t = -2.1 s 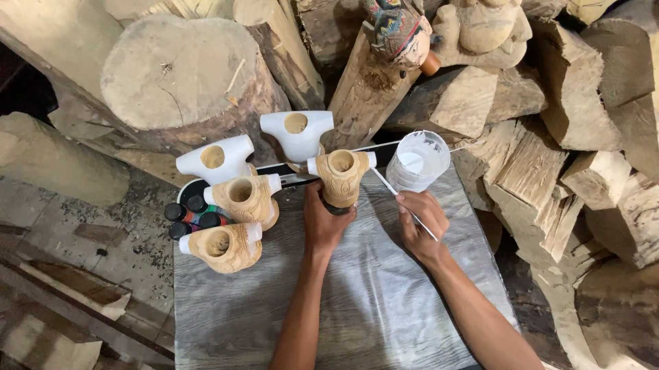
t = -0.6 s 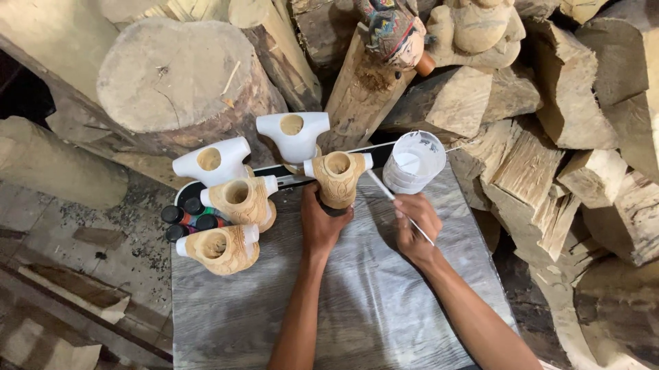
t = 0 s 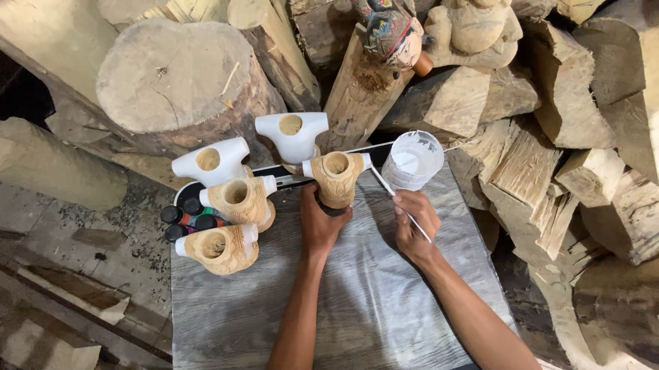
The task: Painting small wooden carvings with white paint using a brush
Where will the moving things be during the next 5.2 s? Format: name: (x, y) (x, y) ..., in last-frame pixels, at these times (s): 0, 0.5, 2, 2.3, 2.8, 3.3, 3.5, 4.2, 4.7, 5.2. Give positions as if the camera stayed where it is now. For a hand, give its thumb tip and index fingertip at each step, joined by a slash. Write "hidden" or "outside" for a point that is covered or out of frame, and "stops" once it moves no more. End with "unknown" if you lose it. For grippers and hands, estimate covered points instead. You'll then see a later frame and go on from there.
thin white paintbrush: (401, 205) (400, 203) (397, 205) (393, 214) (393, 204) (391, 212) (389, 216) (386, 217) (391, 210) (397, 212)
right hand: (398, 206)/(393, 201) (395, 204)/(392, 201) (395, 204)/(390, 203) (382, 210)/(377, 209) (392, 204)/(386, 202) (384, 208)/(379, 206) (380, 213)/(376, 212) (379, 213)/(374, 212) (387, 207)/(382, 205) (391, 209)/(387, 207)

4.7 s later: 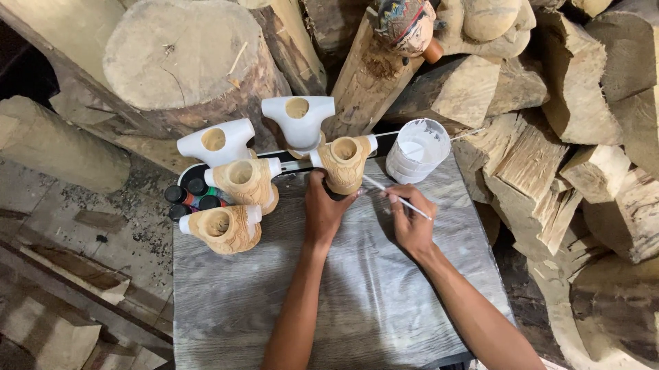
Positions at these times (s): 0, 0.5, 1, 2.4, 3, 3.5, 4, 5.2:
thin white paintbrush: (395, 196) (401, 199) (479, 175) (340, 161) (339, 157) (339, 160) (337, 167) (340, 160)
right hand: (391, 193)/(387, 191) (396, 196)/(392, 194) (468, 162)/(474, 162) (329, 164)/(328, 164) (328, 159)/(329, 162) (332, 161)/(334, 164) (331, 166)/(336, 171) (332, 164)/(332, 165)

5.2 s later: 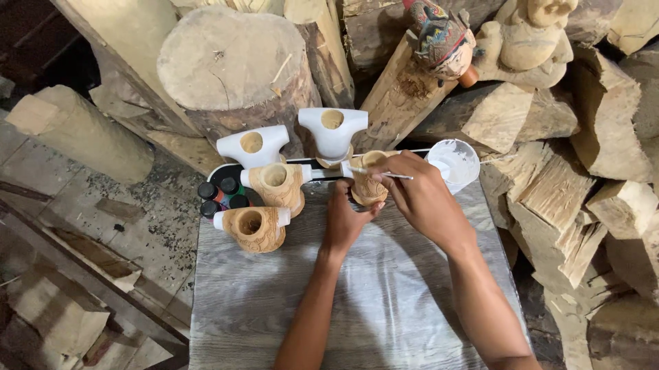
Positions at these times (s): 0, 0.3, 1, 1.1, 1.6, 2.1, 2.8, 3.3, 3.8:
thin white paintbrush: (381, 173) (451, 163) (460, 165) (460, 163) (505, 144) (489, 158) (494, 150) (498, 159) (476, 147)
right hand: (373, 176)/(373, 177) (434, 169)/(424, 160) (451, 173)/(449, 187) (452, 171)/(449, 185) (500, 142)/(482, 151) (479, 151)/(476, 167) (484, 141)/(481, 163) (470, 163)/(481, 169) (462, 149)/(466, 147)

